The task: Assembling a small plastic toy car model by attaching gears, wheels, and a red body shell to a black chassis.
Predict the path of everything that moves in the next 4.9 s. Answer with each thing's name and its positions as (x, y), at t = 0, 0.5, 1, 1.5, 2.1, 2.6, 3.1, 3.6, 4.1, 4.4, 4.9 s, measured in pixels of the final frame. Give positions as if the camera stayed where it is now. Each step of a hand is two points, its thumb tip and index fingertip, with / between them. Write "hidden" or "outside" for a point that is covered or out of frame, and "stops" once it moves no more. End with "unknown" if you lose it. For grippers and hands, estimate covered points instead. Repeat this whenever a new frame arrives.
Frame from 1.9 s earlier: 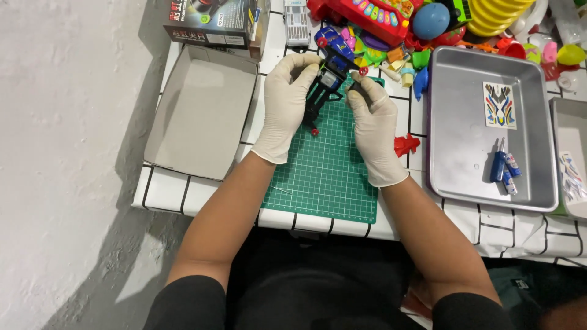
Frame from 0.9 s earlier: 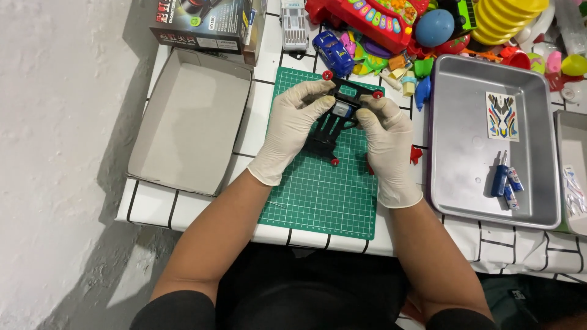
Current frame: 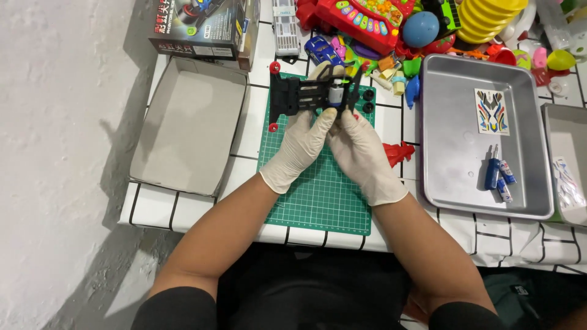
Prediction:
black toy car chassis: (312, 94) (286, 93) (305, 95) (313, 99) (316, 101) (321, 101) (324, 108) (319, 155) stops
black toy wheel: hidden hidden hidden hidden hidden hidden (312, 140) (303, 178) (300, 178) stops
black toy wheel: (368, 107) (368, 107) (365, 105) (344, 119) (342, 121) (340, 123) (349, 131) (342, 153) (336, 171) (332, 181) (332, 181)
thin metal axle: hidden hidden (275, 204) (275, 204) (275, 204) (275, 204) (275, 202) (275, 201) (313, 170) (372, 91) (368, 91)
small red guide roller: (356, 116) (305, 143) (305, 151) (304, 151) (303, 151) (305, 149) (315, 160) (300, 196) (294, 193) stops
left hand: (346, 103)/(327, 80) (285, 85)/(313, 85) (296, 90)/(330, 99) (311, 87)/(340, 105) (315, 90)/(340, 107) (326, 90)/(330, 103) (314, 119)/(300, 106) (272, 199)/(269, 200) (308, 168)/(306, 167) (372, 86)/(371, 75) (351, 105)/(353, 88)
right hand: (343, 108)/(336, 103) (368, 108)/(368, 95) (366, 111)/(365, 97) (342, 125)/(344, 95) (344, 123)/(345, 111) (340, 129)/(342, 112) (344, 141)/(340, 105) (332, 182)/(338, 158) (314, 177)/(320, 151) (384, 88)/(385, 82) (382, 83)/(383, 78)

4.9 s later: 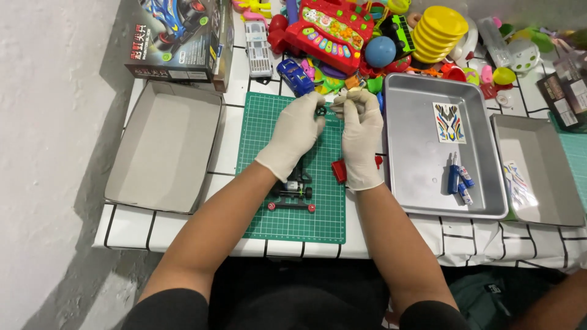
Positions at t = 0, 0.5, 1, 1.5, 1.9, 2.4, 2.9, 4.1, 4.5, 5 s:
black toy car chassis: (294, 179) (294, 179) (294, 179) (294, 179) (294, 179) (294, 179) (294, 179) (294, 173) (285, 161) (282, 153)
black toy wheel: (308, 192) (308, 192) (308, 192) (308, 192) (308, 192) (308, 192) (308, 192) (308, 194) (287, 188) (298, 179)
black toy wheel: (321, 111) (294, 122) (295, 120) (295, 119) (297, 119) (305, 120) hidden (343, 154) stops
thin metal axle: (334, 107) (308, 120) (309, 118) (310, 118) (309, 118) (315, 118) (318, 127) (323, 153) (386, 119) (333, 171)
small red guide roller: (271, 206) (271, 206) (271, 206) (271, 206) (271, 206) (271, 206) (271, 206) (272, 207) (267, 201) (262, 194)
left hand: (322, 120)/(323, 104) (300, 127)/(303, 109) (301, 126)/(305, 109) (301, 125)/(303, 103) (302, 125)/(304, 103) (312, 126)/(310, 102) (289, 117)/(292, 104) (287, 165)/(275, 164) (276, 152)/(274, 152) (274, 142)/(276, 135)
right hand: (347, 100)/(348, 96) (324, 116)/(325, 113) (324, 114)/(326, 112) (323, 113)/(326, 113) (321, 114)/(326, 115) (319, 113)/(324, 111) (322, 130)/(319, 125) (331, 153)/(327, 145) (374, 129)/(378, 123) (322, 154)/(323, 141)

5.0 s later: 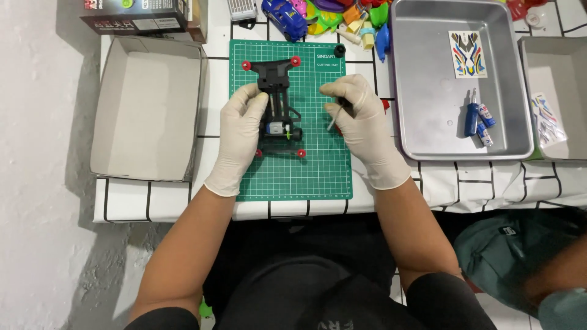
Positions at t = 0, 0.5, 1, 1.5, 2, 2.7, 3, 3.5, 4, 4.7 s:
black toy car chassis: (277, 105) (280, 112) (281, 112) (283, 110) (292, 112) (293, 114) (294, 117) (294, 117) (308, 105) (378, 46)
black toy wheel: (297, 134) (296, 145) (295, 148) (297, 141) (305, 143) (306, 144) (304, 147) (304, 148) (315, 136) (377, 85)
black toy wheel: (344, 104) (339, 105) (341, 106) (340, 102) (337, 97) (330, 94) (326, 97) (326, 97) (331, 81) (409, 29)
black toy wheel: (339, 50) (339, 50) (339, 50) (339, 50) (339, 50) (339, 50) (339, 50) (339, 50) (339, 50) (308, 53)
thin metal axle: (335, 119) (313, 91) (312, 95) (309, 93) (317, 95) (318, 94) hidden hidden hidden hidden
small red guide roller: (259, 153) (258, 158) (259, 155) (263, 156) (268, 156) (265, 160) (264, 161) (263, 163) (279, 156) hidden
left hand: (267, 94)/(269, 85) (278, 98)/(280, 81) (279, 99)/(279, 80) (277, 99)/(275, 80) (288, 103)/(281, 86) (291, 105)/(281, 86) (293, 106)/(285, 87) (293, 108)/(284, 89) (305, 97)/(294, 76) (340, 53)/(354, 43)
right hand: (322, 102)/(322, 87) (323, 106)/(326, 87) (324, 106)/(323, 94) (323, 101)/(322, 88) (319, 101)/(323, 77) (319, 99)/(329, 89) (316, 104)/(326, 92) (316, 102)/(326, 93) (317, 90)/(329, 82) (395, 32)/(405, 35)

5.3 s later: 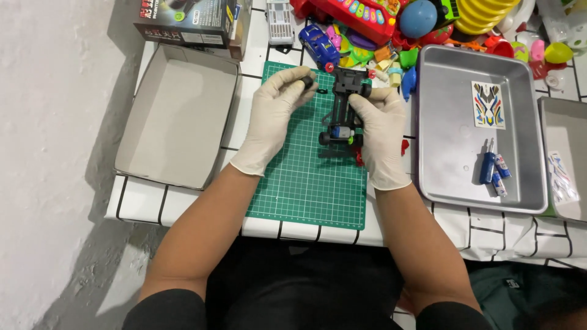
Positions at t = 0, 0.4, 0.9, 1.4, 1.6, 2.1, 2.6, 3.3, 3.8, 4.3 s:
black toy car chassis: (344, 110) (336, 112) (337, 113) (335, 115) (333, 115) (303, 116) (305, 121) stops
black toy wheel: (324, 138) (316, 141) (318, 141) (320, 145) (318, 144) (288, 140) stops
black toy wheel: (359, 140) (350, 141) (352, 142) (338, 141) (333, 140) (321, 139) (319, 150) hidden hidden hidden
black toy wheel: (365, 91) (359, 91) (361, 92) (355, 93) (352, 93) (320, 95) (321, 106) stops
black toy wheel: (306, 82) (314, 87) (315, 89) (317, 94) (314, 94) (302, 99) (290, 104) stops
small red guide roller: hidden hidden hidden hidden hidden (357, 100) (331, 123) (288, 161) (278, 161) (278, 161)
left hand: (302, 83)/(307, 68) (319, 93)/(317, 73) (320, 94)/(317, 76) (318, 99)/(305, 82) (316, 97)/(303, 81) (286, 96)/(280, 83) (281, 130)/(287, 121) (280, 198)/(279, 198) (274, 195)/(275, 194) (276, 194)/(276, 194)
right hand: (345, 93)/(362, 90) (339, 96)/(356, 91) (341, 96)/(358, 92) (339, 101)/(354, 95) (337, 102)/(351, 95) (364, 107)/(361, 92) (357, 101)/(357, 102) (289, 167)/(282, 152) (280, 164)/(275, 156) (279, 165)/(276, 156)

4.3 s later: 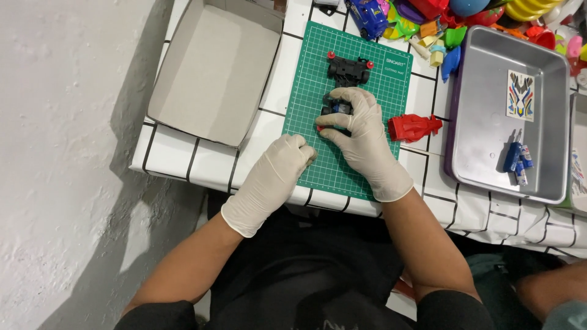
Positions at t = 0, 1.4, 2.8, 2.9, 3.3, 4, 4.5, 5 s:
left hand: (312, 161)/(311, 162) (308, 126)/(317, 125) (315, 140)/(308, 120) (315, 139)/(309, 124) (315, 133)/(310, 128) (317, 126)/(312, 122) (321, 125)/(313, 121) (322, 132)/(314, 126)
right hand: (320, 131)/(318, 122) (319, 134)/(320, 124) (338, 130)/(338, 126) (330, 127)/(331, 122) (317, 124)/(317, 120) (319, 124)/(320, 122) (321, 127)/(321, 123) (323, 128)/(321, 125)

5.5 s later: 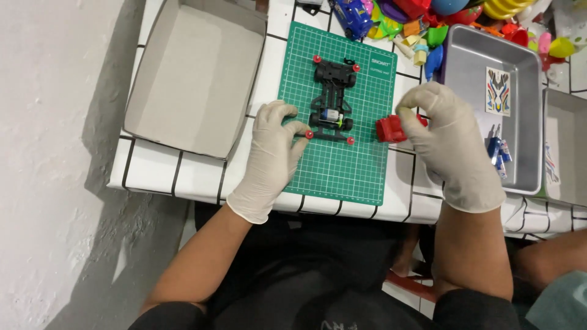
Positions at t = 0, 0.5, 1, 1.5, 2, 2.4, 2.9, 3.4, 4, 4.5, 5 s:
black toy car chassis: (333, 99) (333, 99) (333, 99) (328, 97) (324, 100) (329, 99) (331, 97) (343, 92) (357, 97) (362, 97) (364, 92)
black toy wheel: (314, 119) (314, 119) hidden hidden hidden hidden hidden hidden (339, 120) (344, 124) hidden
black toy wheel: (348, 124) (348, 124) (348, 124) hidden hidden hidden hidden hidden (377, 123) stops
black toy wheel: (350, 80) (350, 80) (350, 80) (350, 80) (350, 81) (352, 80) (353, 75) (363, 73) (383, 70) (388, 70) (393, 64)
black toy wheel: (319, 74) (319, 74) (319, 74) (319, 73) (319, 73) (322, 73) (322, 70) (332, 65) (346, 64) (350, 64) (355, 56)
small red guide roller: (309, 135) (309, 135) (309, 135) (308, 134) (307, 135) (307, 133) (313, 131) (318, 128) (331, 142) stops
red car body shell: (396, 127) (389, 132) (400, 123) (360, 98) (339, 93) (339, 94) (339, 91) (351, 87) (371, 94) (375, 94) (377, 90)
left hand: (306, 137)/(306, 134) (292, 133)/(311, 119) (321, 107)/(319, 97) (317, 80)/(313, 69) (329, 79)/(317, 91) (347, 86)/(323, 94) (349, 84)/(321, 95) (351, 79)/(330, 86) (369, 75)/(360, 78) (380, 83)/(370, 76) (390, 91)/(374, 72)
right hand: (404, 110)/(401, 118) (374, 145)/(384, 118) (394, 148)/(395, 144) (360, 128)/(366, 126) (343, 123)/(346, 119) (338, 126)/(340, 120) (339, 125)/(346, 101) (354, 122)/(362, 100) (371, 136)/(381, 111) (377, 138)/(386, 114) (375, 140)/(383, 112)

